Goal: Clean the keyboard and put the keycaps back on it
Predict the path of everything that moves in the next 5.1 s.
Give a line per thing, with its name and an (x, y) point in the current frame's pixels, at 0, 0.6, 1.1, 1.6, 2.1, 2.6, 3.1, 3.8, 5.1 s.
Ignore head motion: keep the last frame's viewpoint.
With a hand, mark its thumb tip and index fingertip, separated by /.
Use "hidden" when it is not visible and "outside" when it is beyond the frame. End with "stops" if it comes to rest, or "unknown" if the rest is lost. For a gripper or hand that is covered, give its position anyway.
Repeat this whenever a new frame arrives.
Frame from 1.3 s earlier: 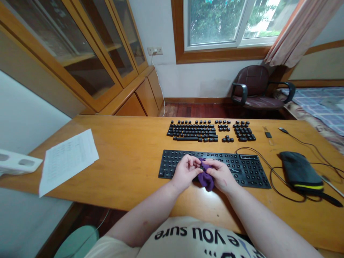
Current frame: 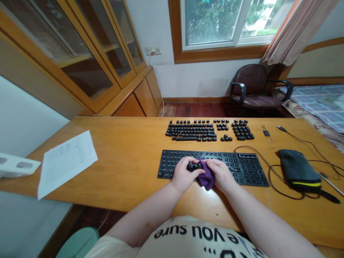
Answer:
small black keycap: (192, 166) (194, 169) (193, 168) (199, 165) (201, 162) (202, 164) (201, 164) (203, 165) (162, 170)
left hand: (204, 171)/(197, 164) (204, 174)/(198, 164) (204, 174)/(196, 163) (201, 169)/(202, 162) (201, 165)/(202, 159) (201, 166)/(201, 161) (203, 167)/(200, 160) (206, 171)/(203, 163) (165, 173)/(165, 167)
right hand: (205, 163)/(201, 163) (201, 170)/(204, 165) (202, 169)/(206, 169) (202, 166)/(205, 166) (208, 164)/(204, 161) (208, 163)/(204, 163) (206, 167)/(205, 166) (208, 161)/(207, 161) (209, 159)/(209, 157)

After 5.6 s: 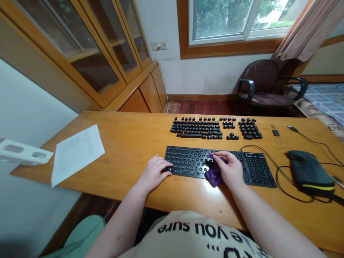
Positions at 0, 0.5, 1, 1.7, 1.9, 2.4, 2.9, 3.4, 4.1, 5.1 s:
small black keycap: (169, 169) (168, 169) (166, 168) (165, 171) (166, 169) (159, 163) (169, 171) (169, 170) (169, 170) (166, 169)
left hand: (171, 173)/(173, 166) (171, 173)/(172, 167) (167, 170)/(168, 164) (170, 176)/(167, 168) (172, 174)/(170, 167) (161, 164)/(162, 158) (172, 174)/(172, 169) (173, 174)/(172, 168) (171, 173)/(172, 167) (171, 171)/(169, 168)

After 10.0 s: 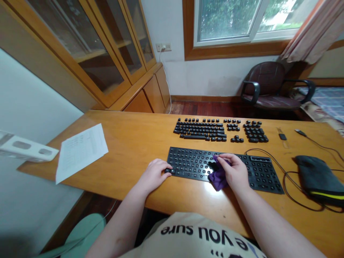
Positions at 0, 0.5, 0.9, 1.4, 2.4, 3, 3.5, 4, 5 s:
purple cleaning cloth: (218, 178) (217, 177) (217, 177) (218, 175) (217, 171) (215, 177) stops
small black keycap: (181, 136) (181, 136) (181, 136) (199, 147) (209, 159) (211, 163) (208, 159) stops
left hand: (171, 174)/(172, 170) (177, 137)/(178, 134) (180, 139)/(181, 137) (198, 150)/(198, 145) (210, 164)/(207, 158) (212, 167)/(205, 164) (215, 165)/(203, 160) (213, 162)/(202, 159) (210, 161)/(208, 153)
right hand: (218, 158)/(219, 157) (217, 158)/(218, 157) (217, 158)/(218, 157) (220, 158)/(220, 157) (221, 156)/(216, 152) (214, 159)/(214, 160) (215, 160)/(210, 157) (218, 156)/(213, 154) (214, 159)/(215, 157)

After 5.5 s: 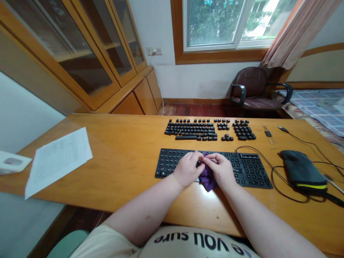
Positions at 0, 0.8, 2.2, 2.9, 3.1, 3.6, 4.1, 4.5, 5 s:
small black keycap: hidden hidden (203, 157) (204, 158) (203, 156) (166, 166) (171, 174) stops
left hand: (201, 164)/(203, 160) (205, 165)/(202, 162) (206, 160)/(203, 155) (203, 162)/(207, 156) (201, 159)/(203, 152) (166, 168)/(169, 162) (170, 176)/(174, 173) stops
right hand: (203, 159)/(205, 159) (204, 162)/(205, 159) (210, 158)/(207, 157) (207, 158)/(206, 157) (210, 155)/(209, 155) (214, 151)/(213, 151) stops

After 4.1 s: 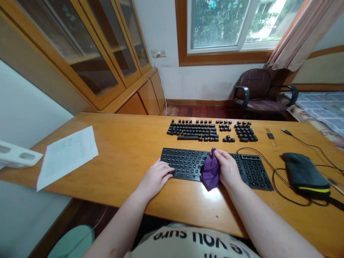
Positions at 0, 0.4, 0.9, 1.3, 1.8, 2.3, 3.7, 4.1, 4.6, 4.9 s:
black spacebar keycap: (188, 138) (188, 138) (188, 138) (188, 138) (188, 138) (188, 138) (200, 144) (211, 151) (212, 151) (214, 153)
left hand: (171, 175)/(175, 171) (171, 175)/(174, 172) (171, 175)/(174, 172) (172, 176)/(174, 171) (172, 174)/(175, 173) (177, 150)/(178, 146) (195, 151)/(196, 147) (202, 164)/(205, 158) (205, 162)/(208, 156) (203, 164)/(208, 157)
right hand: (215, 152)/(214, 152) (215, 151)/(214, 151) (215, 152)/(214, 151) (215, 152)/(214, 151) (215, 152)/(213, 151) (214, 152)/(213, 152) (215, 151)/(212, 146) (205, 161)/(205, 156) (210, 156)/(208, 156) (208, 157)/(208, 159)

